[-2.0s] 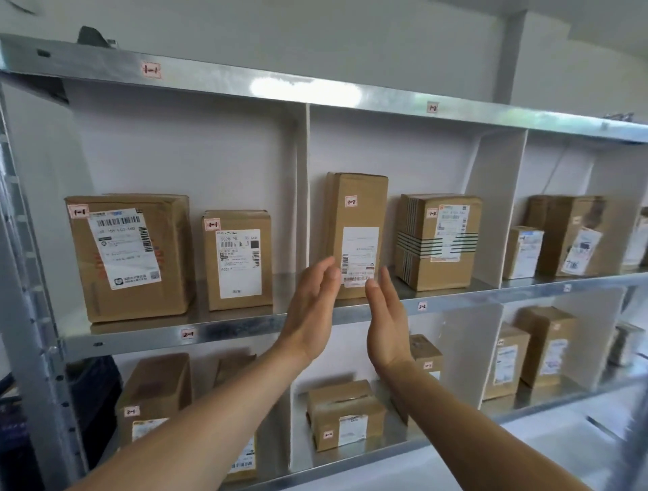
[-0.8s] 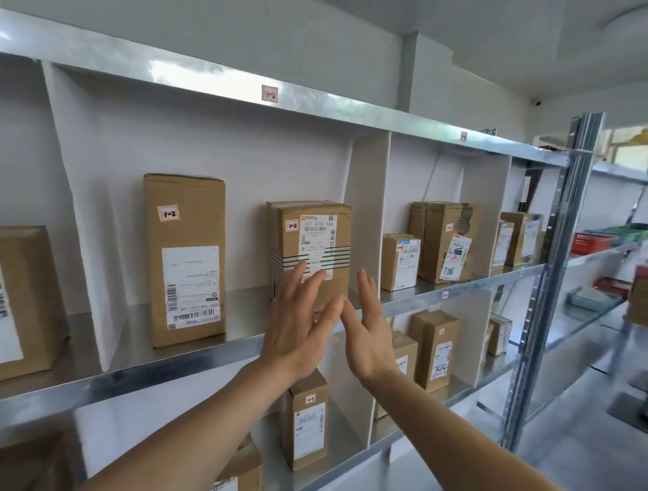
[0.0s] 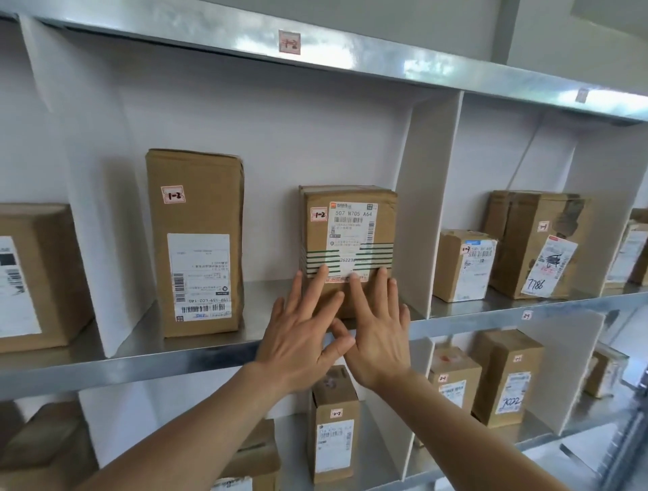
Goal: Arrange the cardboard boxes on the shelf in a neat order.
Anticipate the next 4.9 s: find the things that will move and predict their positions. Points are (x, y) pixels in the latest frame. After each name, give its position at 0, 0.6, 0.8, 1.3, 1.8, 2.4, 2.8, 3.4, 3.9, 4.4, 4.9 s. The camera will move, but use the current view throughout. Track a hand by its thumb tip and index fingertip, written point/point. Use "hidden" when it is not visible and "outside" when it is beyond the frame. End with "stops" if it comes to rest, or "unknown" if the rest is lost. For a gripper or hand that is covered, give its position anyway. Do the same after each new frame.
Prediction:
left hand: (352, 334)/(342, 290) (317, 357)/(298, 304) (255, 355)/(234, 302) (218, 346)/(199, 298) (231, 345)/(213, 296) (388, 343)/(360, 284) (502, 345)/(468, 289) (559, 324)/(533, 277) (576, 312)/(555, 271) (561, 303)/(541, 269) (552, 303)/(532, 270)
right hand: (335, 313)/(356, 270) (282, 343)/(295, 286) (232, 354)/(238, 291) (210, 350)/(216, 290) (219, 348)/(238, 289) (367, 341)/(386, 279) (487, 339)/(503, 283) (545, 328)/(574, 280) (560, 313)/(583, 273) (570, 306)/(562, 267) (558, 303)/(557, 267)

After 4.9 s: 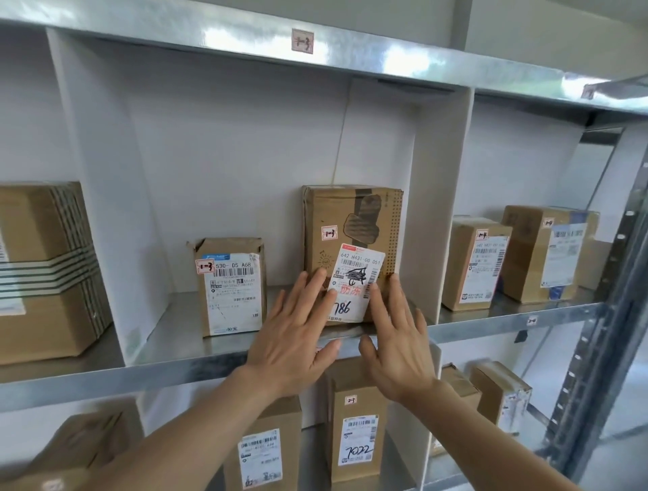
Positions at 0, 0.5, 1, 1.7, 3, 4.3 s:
left hand: (338, 337)/(330, 290) (340, 333)/(321, 284) (344, 354)/(332, 297) (448, 397)/(434, 317) (631, 334)/(596, 280) (576, 289)/(537, 249)
right hand: (362, 335)/(374, 285) (365, 332)/(380, 285) (376, 341)/(401, 292) (512, 389)/(561, 321) (643, 325)/outside (582, 271)/(584, 251)

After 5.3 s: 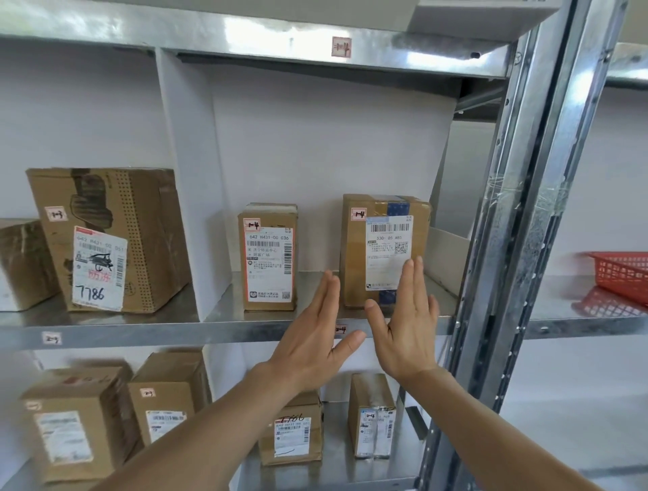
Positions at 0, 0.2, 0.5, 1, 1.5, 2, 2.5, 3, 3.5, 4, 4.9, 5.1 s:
left hand: (363, 330)/(334, 272) (332, 338)/(314, 277) (275, 317)/(243, 257) (274, 319)/(250, 268) (264, 344)/(243, 283) (249, 407)/(259, 342) (256, 455)/(268, 380) outside/(209, 404) outside/(34, 465) outside outside outside
right hand: (373, 297)/(411, 260) (333, 299)/(368, 257) (271, 303)/(305, 260) (258, 306)/(280, 265) (263, 318)/(287, 278) (306, 369)/(344, 321) (350, 421)/(398, 369) (315, 466)/(357, 387) outside/(249, 399) outside/(137, 406) outside outside

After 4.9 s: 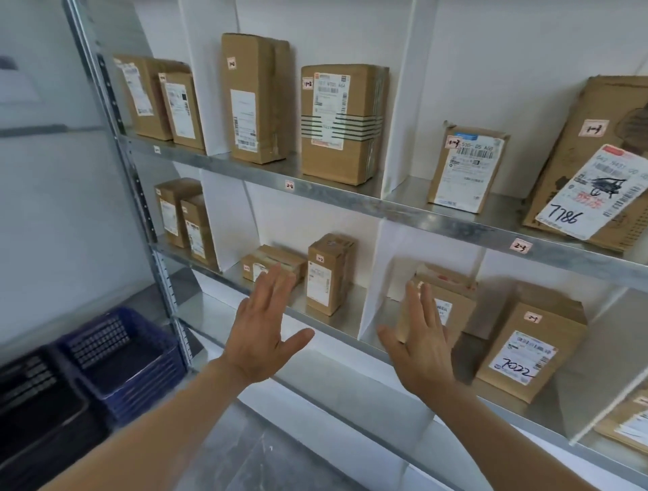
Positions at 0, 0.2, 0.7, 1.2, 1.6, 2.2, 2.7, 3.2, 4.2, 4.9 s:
narrow cardboard box with yellow-edged label: (199, 230) (199, 230) (199, 230) (199, 230) (199, 230) (199, 230) (199, 230) (199, 230) (210, 215) (210, 217)
left hand: (312, 321)/(293, 272) (285, 304)/(264, 258) (251, 282)/(233, 242) (179, 257)/(175, 229) (144, 245)/(138, 218) (143, 211)/(136, 191) (155, 207)/(156, 189) (169, 209)/(182, 206) (193, 220)/(203, 219) (178, 219)/(188, 219)
right hand: (387, 322)/(411, 280) (346, 305)/(370, 264) (301, 279)/(324, 248) (238, 259)/(263, 231) (187, 247)/(216, 223) (155, 226)/(180, 206) (155, 210)/(189, 201) (178, 223)/(209, 220) (186, 224)/(208, 224) (187, 243)/(206, 242)

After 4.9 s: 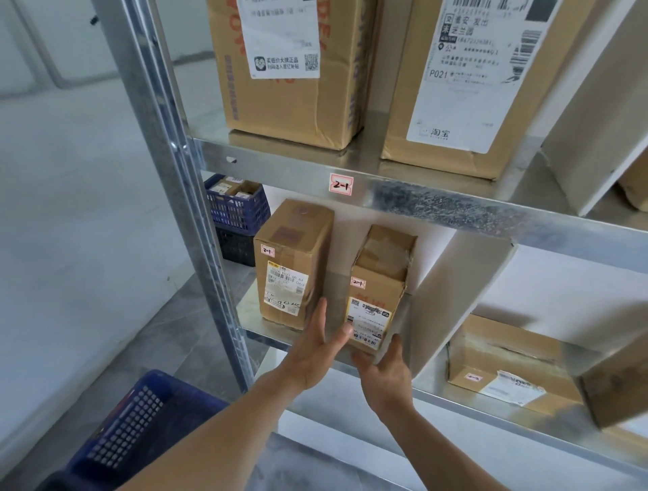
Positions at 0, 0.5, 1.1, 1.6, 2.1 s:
left hand: (353, 324)/(328, 294) (337, 334)/(315, 297) (274, 293)/(268, 276) (280, 277)/(277, 266) (277, 291)/(267, 276)
right hand: (356, 353)/(380, 336) (344, 354)/(358, 341) (293, 328)/(305, 306) (289, 309)/(303, 282) (289, 325)/(306, 286)

